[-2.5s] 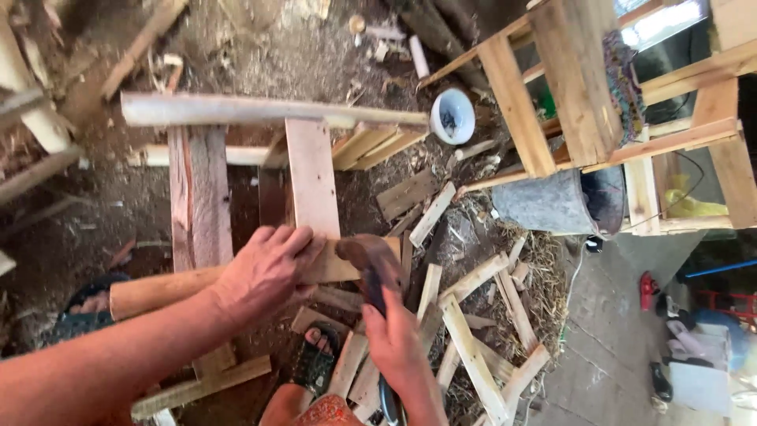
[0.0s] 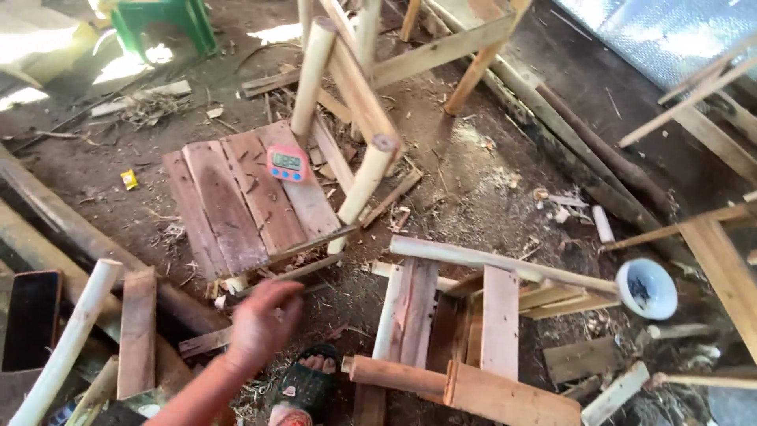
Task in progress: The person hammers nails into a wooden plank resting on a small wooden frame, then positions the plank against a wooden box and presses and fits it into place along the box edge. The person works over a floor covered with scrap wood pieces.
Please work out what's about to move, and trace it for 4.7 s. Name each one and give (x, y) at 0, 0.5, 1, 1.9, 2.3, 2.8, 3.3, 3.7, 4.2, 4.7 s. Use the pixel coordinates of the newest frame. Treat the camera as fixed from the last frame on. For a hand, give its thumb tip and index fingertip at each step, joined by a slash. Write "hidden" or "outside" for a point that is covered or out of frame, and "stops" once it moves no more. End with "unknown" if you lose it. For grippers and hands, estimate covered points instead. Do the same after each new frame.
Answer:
left hand: (296, 303)/(303, 288) (256, 232)/(250, 230) (241, 233)/(241, 225) (485, 402)/(485, 397) (480, 400)/(482, 400) (480, 408)/(483, 400) (479, 410)/(481, 403) (475, 403)/(474, 405) (473, 406)/(472, 405) (470, 405)/(480, 397)

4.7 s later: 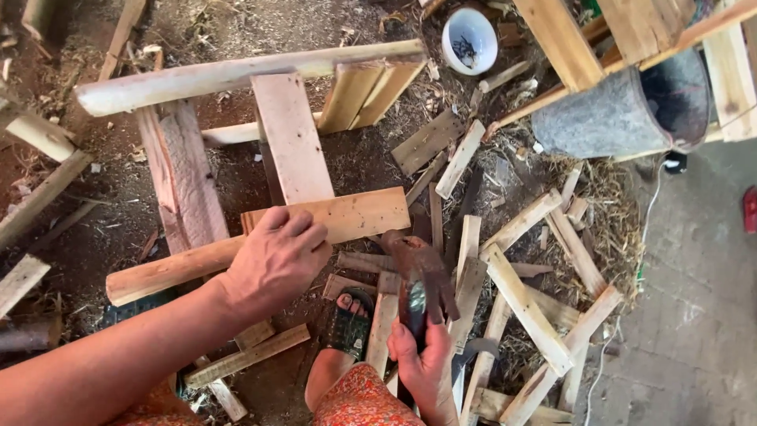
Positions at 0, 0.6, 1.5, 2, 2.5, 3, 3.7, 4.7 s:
claw hammer: (418, 288) (404, 297) (366, 279) (361, 274) (381, 277) (371, 276) (380, 283) (393, 271)
small wooden chair: (272, 160) (263, 159) (283, 160) (289, 163) (291, 167) (298, 165) (292, 166) (302, 166)
left hand: (310, 256)/(318, 242) (308, 242)/(315, 239) (311, 248)/(309, 248) (309, 249)/(305, 251) (311, 268)/(307, 216) (292, 253)/(299, 199) (317, 246)/(292, 205) (315, 249)/(297, 198)
right hand: (397, 329)/(402, 307) (388, 337)/(391, 303) (360, 320)/(353, 295) (360, 320)/(359, 275) (372, 322)/(368, 285) (362, 323)/(370, 281) (367, 326)/(381, 278) (381, 324)/(398, 263)

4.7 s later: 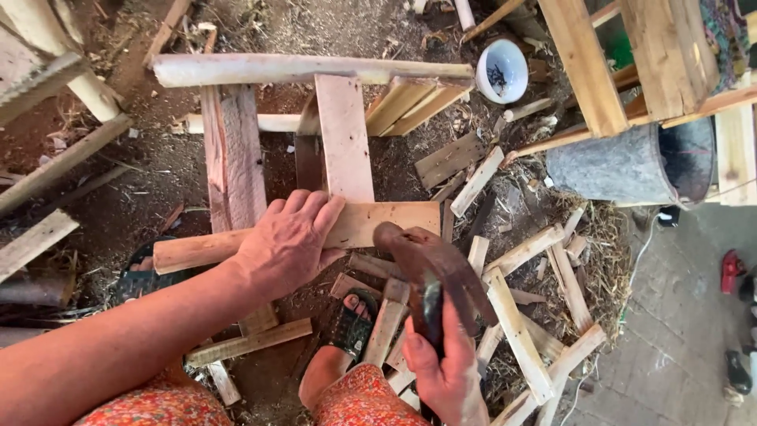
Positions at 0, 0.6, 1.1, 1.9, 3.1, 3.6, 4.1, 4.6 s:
claw hammer: (428, 284) (417, 269) (396, 265) (395, 263) (423, 272) (402, 274) (414, 274) (428, 264)
left hand: (344, 247)/(334, 194) (342, 240)/(333, 197) (344, 242)/(335, 197) (342, 249)/(335, 188) (344, 255)/(352, 209) (335, 258)/(336, 245) (334, 248)/(329, 190) (333, 250)/(326, 194)
right hand: (411, 334)/(437, 278) (402, 321)/(424, 270) (389, 318)/(398, 261) (392, 316)/(395, 260) (411, 318)/(433, 271) (396, 323)/(407, 293) (407, 330)/(419, 278) (414, 320)/(434, 264)

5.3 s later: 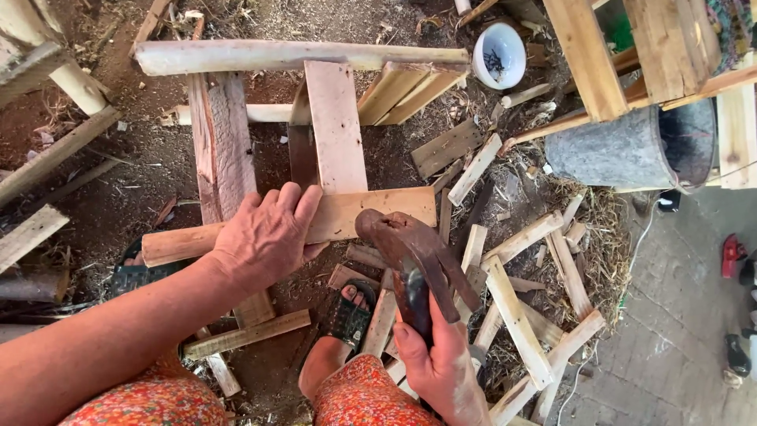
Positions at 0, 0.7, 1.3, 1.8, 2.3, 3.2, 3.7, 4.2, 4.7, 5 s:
claw hammer: (413, 270) (445, 277) (385, 257) (388, 260) (399, 265) (388, 264) (387, 270) (386, 270) (408, 278) (359, 274)
left hand: (321, 241)/(308, 190) (317, 241)/(308, 192) (318, 243)/(308, 191) (318, 240)/(303, 195) (317, 241)/(302, 198) (311, 241)/(300, 194) (309, 243)/(298, 195) stops
right hand: (395, 327)/(413, 276) (420, 333)/(457, 284) (376, 306)/(393, 251) (381, 314)/(392, 267) (386, 326)/(409, 277) (383, 311)/(401, 260) (381, 314)/(396, 275) (378, 323)/(396, 274) (387, 335)/(414, 293) (365, 322)/(367, 282)

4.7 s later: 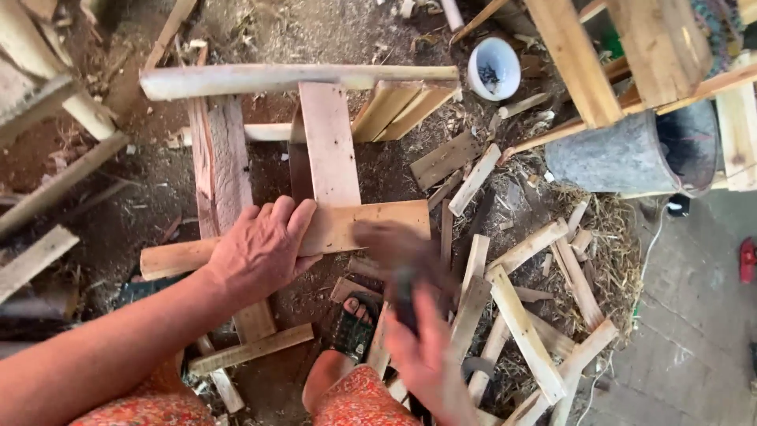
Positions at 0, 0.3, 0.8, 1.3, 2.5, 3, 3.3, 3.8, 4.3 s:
claw hammer: (406, 275) (360, 274) (358, 276) (366, 274) (436, 338) (400, 366) stops
small wooden chair: (305, 160) (305, 158) (303, 160) (305, 164) (308, 170) (306, 164) (312, 178) (309, 168) (397, 131)
left hand: (315, 253)/(304, 206) (313, 254)/(304, 206) (311, 254)/(301, 208) (317, 257)/(306, 202) (303, 254)/(294, 208) (290, 227)/(282, 194) (336, 195)/(325, 209) (361, 160)/(330, 158) (371, 87)/(372, 111)
right hand: (390, 333)/(413, 289) (369, 322)/(370, 283) (363, 323)/(363, 283) (362, 320)/(365, 291) (419, 363)/(441, 347) (419, 322)/(427, 294) (371, 275)/(366, 270) (354, 249)/(358, 242) (426, 220)/(419, 215)

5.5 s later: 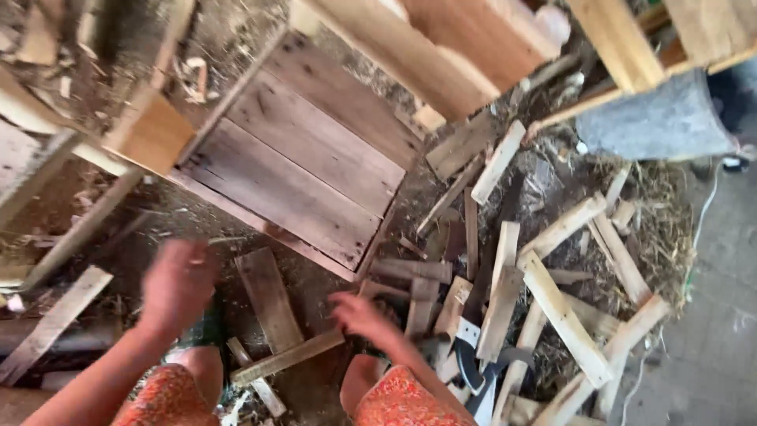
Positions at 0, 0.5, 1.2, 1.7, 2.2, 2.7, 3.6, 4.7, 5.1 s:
small wooden chair: (313, 148) (313, 148) (313, 148) (313, 148) (292, 168) (302, 152) (302, 152) (302, 152) (324, 182)
short brown wooden plank: (270, 298) (308, 320) (366, 287) (382, 271) (389, 286) (279, 242) (370, 276) (406, 317) (359, 325)
left hand: (207, 268)/(212, 249) (268, 329)/(294, 289) (241, 306)/(247, 291) (128, 326)/(134, 308) (157, 221)/(135, 177) (130, 231)/(144, 206) (234, 289)/(236, 287) (294, 316)/(297, 254) (329, 339)/(349, 285)
right hand: (340, 315)/(331, 306) (366, 337)/(358, 320) (408, 300)/(402, 292) (426, 274)/(413, 273) (415, 284)/(403, 283) (309, 257)/(300, 255) (380, 281)/(370, 269) (475, 354)/(479, 314) (382, 348)/(389, 321)

